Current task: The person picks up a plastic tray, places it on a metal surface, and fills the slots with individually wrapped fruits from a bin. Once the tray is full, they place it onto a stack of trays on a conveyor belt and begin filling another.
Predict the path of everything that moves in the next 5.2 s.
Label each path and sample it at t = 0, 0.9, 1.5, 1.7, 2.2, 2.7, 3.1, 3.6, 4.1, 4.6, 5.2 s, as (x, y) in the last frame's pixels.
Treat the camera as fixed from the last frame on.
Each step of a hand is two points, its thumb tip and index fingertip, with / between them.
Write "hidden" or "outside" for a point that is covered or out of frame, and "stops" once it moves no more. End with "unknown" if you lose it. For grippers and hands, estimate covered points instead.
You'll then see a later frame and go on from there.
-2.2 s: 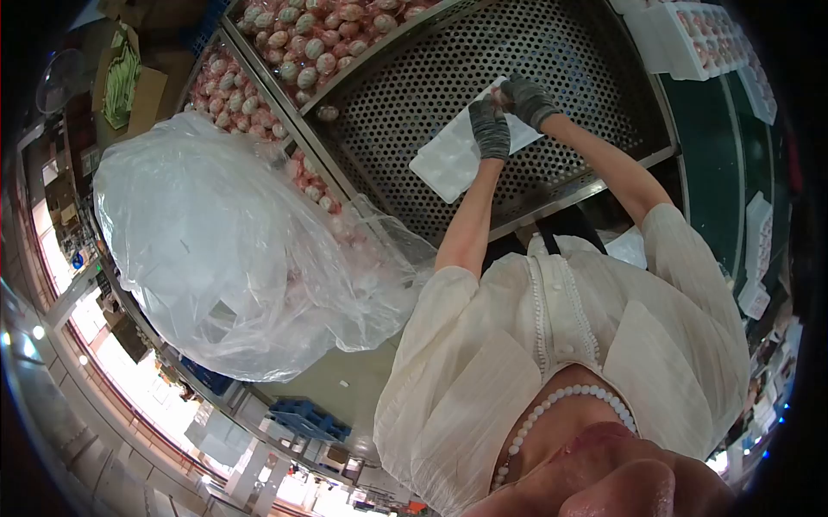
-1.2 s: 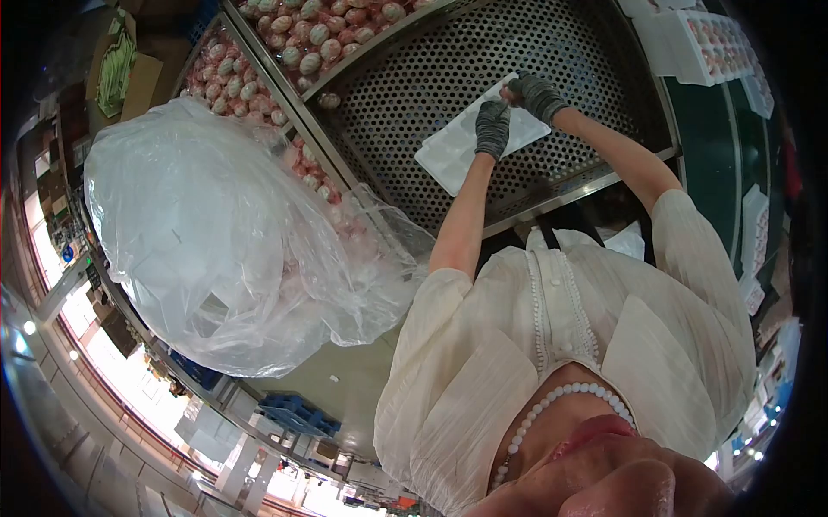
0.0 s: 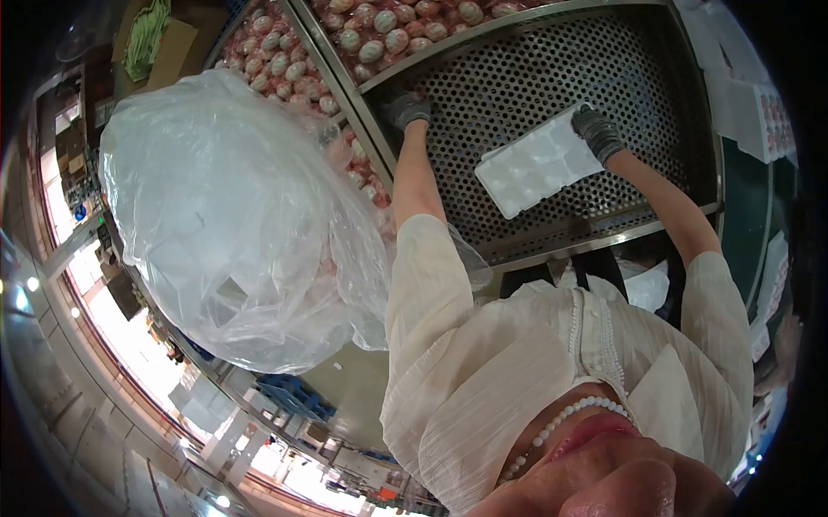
plastic-wrapped fruit: (392, 111) (583, 178) (596, 157) (592, 155) (592, 153) (591, 150) (595, 156) (599, 150) stops
plastic-wrapped fruit: hidden hidden hidden hidden hidden hidden hidden hidden outside (578, 46) (576, 172)
left hand: (423, 100)/(403, 91) (570, 167)/(575, 163) (589, 160)/(587, 152) (590, 164)/(587, 154) (587, 162)/(584, 150) (605, 181)/(592, 162) (595, 176)/(590, 161) (590, 167)/(578, 151) (586, 166)/(569, 137) (543, 93)/(544, 85) (563, 158)/(568, 163)
right hand: (583, 126)/(582, 120) (600, 182)/(590, 173) (605, 160)/(605, 149) (597, 156)/(599, 143) (596, 149)/(598, 140) (584, 144)/(584, 142) (595, 156)/(593, 151) (599, 87)/(598, 74) outside (599, 41)/(593, 35) (580, 190)/(583, 158)

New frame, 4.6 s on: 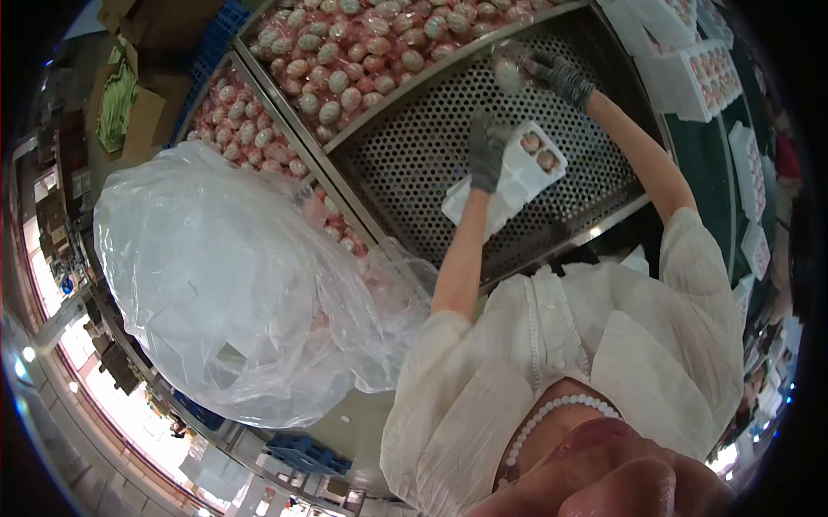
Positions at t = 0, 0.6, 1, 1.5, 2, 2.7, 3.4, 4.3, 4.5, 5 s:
plastic-wrapped fruit: (508, 74) (527, 186) (551, 176) (522, 162) (513, 162) (513, 161) (514, 162) (514, 161) (517, 150) (523, 120)
left hand: (485, 124)/(486, 116) (514, 178)/(520, 181) (535, 186)/(535, 178) (515, 168)/(509, 167) (506, 172)/(501, 172) (510, 166)/(507, 167) (515, 175)/(510, 168) (525, 176)/(518, 164) (522, 170)/(516, 159) (563, 193)/(546, 168)
right hand: (525, 64)/(521, 59) (535, 203)/(531, 174) (561, 193)/(556, 169) (543, 178)/(539, 157) (531, 180)/(526, 166) (528, 174)/(523, 162) (521, 164)/(521, 155) (524, 161)/(523, 156) (524, 160)/(523, 154) (564, 145)/(559, 129)

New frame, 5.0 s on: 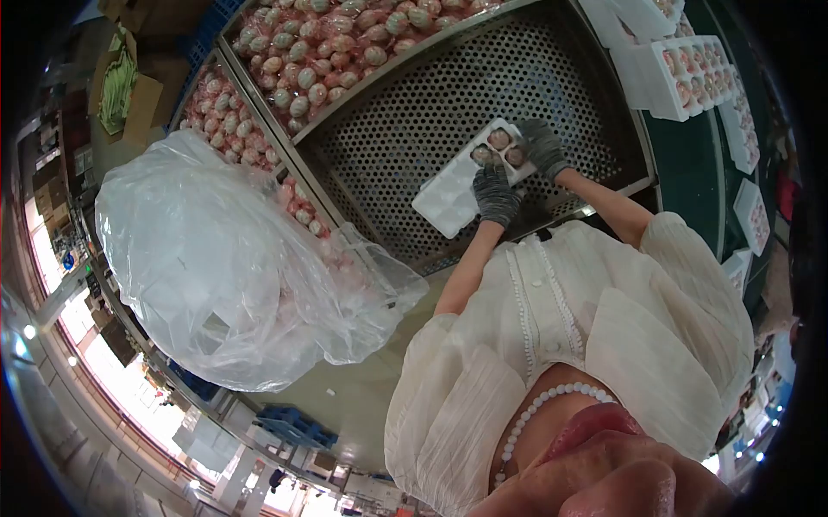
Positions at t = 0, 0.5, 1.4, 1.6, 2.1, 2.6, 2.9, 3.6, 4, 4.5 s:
white foam tray: (468, 181) (476, 175) (463, 135) (464, 133) (461, 137) (461, 143) (453, 147) stops
plastic-wrapped fruit: hidden hidden hidden hidden hidden outside (459, 14) (483, 166) (464, 196) (455, 181)
left hand: (513, 187)/(496, 161) (512, 186)/(509, 165) (503, 148)/(496, 132) (504, 142)/(495, 127) (490, 135)/(487, 127) (487, 136)/(482, 128) (468, 115)/(462, 102) (472, 165)/(470, 151) (454, 200)/(447, 190) (444, 191)/(433, 187)
right hand: (521, 138)/(517, 122) (531, 163)/(537, 162) (482, 3)/outside (480, 4)/outside (476, 5)/outside outside (472, 11)/(466, 0) (488, 174)/(481, 152) (458, 187)/(452, 175) (449, 181)/(444, 183)

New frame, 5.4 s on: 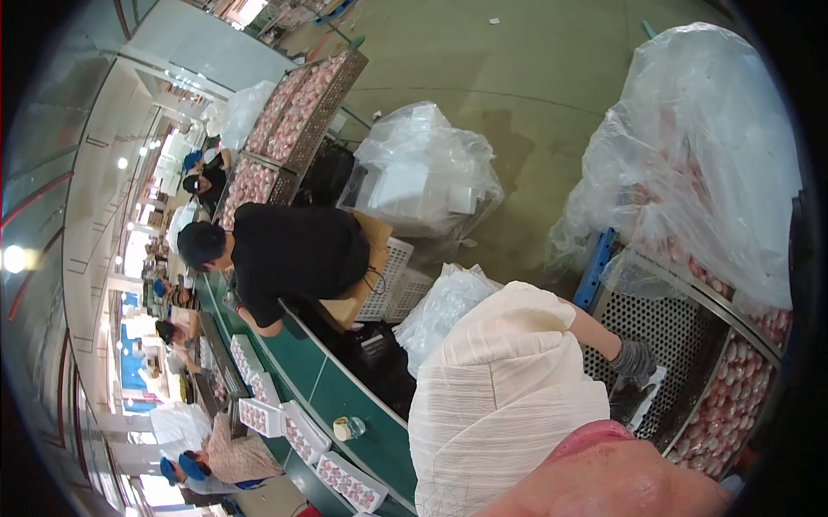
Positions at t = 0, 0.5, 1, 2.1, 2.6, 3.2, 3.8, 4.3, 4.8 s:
white foam tray: (647, 396) (647, 396) (647, 396) (647, 396) (647, 396) (647, 396) (630, 413) stops
plastic-wrapped fruit: (640, 376) (644, 364) (626, 390) (609, 433) (608, 429) (607, 422) stops
plastic-wrapped fruit: hidden hidden hidden hidden hidden hidden hidden (667, 464) (634, 434)
left hand: (627, 383)/(639, 381) (642, 364)/(647, 360) (633, 382)/(640, 378) (617, 425)/(619, 429) (612, 423)/(617, 427) (611, 421)/(613, 423) (606, 426)/(625, 419) (611, 424)/(627, 421) (645, 422)/(643, 423)

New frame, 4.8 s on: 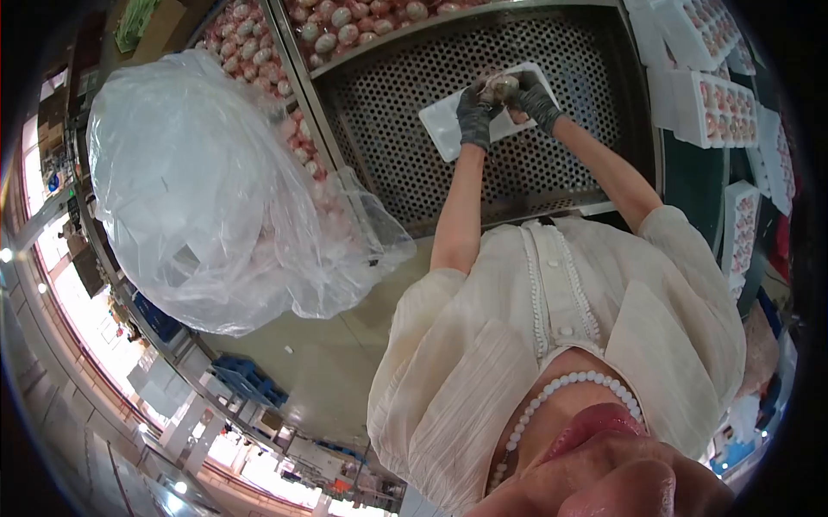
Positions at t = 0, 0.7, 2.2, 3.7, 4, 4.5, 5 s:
plastic-wrapped fruit: (501, 88) (490, 98) stops
left hand: (478, 92)/(481, 87) (472, 98)/(473, 99) (483, 118)/(479, 110) (492, 130)/(488, 125) (494, 125)/(487, 121) (510, 132)/(500, 127) (517, 133)/(503, 126)
right hand: (503, 91)/(507, 76) (488, 104)/(496, 89) (485, 69)/(486, 62) (514, 147)/(519, 123) (516, 144)/(506, 121) (509, 141)/(500, 125) unknown

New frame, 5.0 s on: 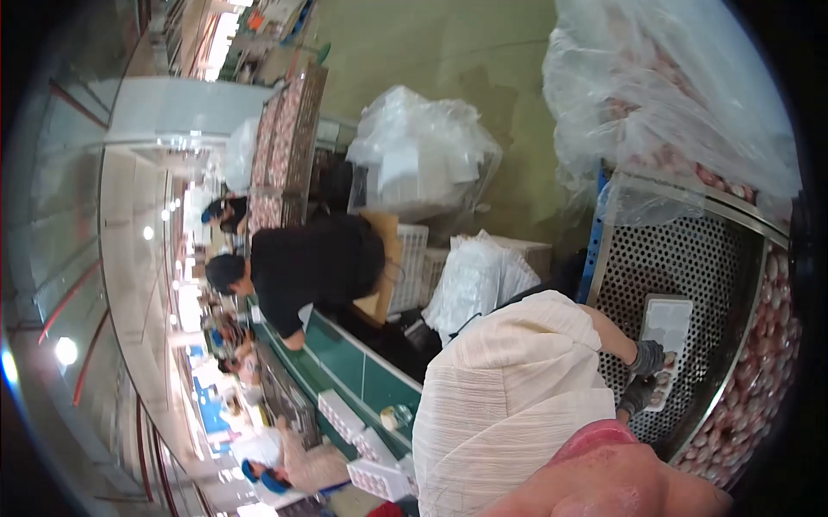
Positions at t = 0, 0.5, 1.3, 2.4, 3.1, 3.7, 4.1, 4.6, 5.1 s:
plastic-wrapped fruit: hidden hidden hidden hidden hidden hidden (715, 427) (681, 374) (655, 347)
left hand: (641, 372)/(650, 362) (645, 372)/(652, 361) (649, 377)/(654, 371) (644, 357)/(656, 359) (648, 359)/(655, 356) (656, 358)/(671, 342) (661, 366)/(675, 349) (687, 376)/(690, 373) (650, 341)/(649, 337)

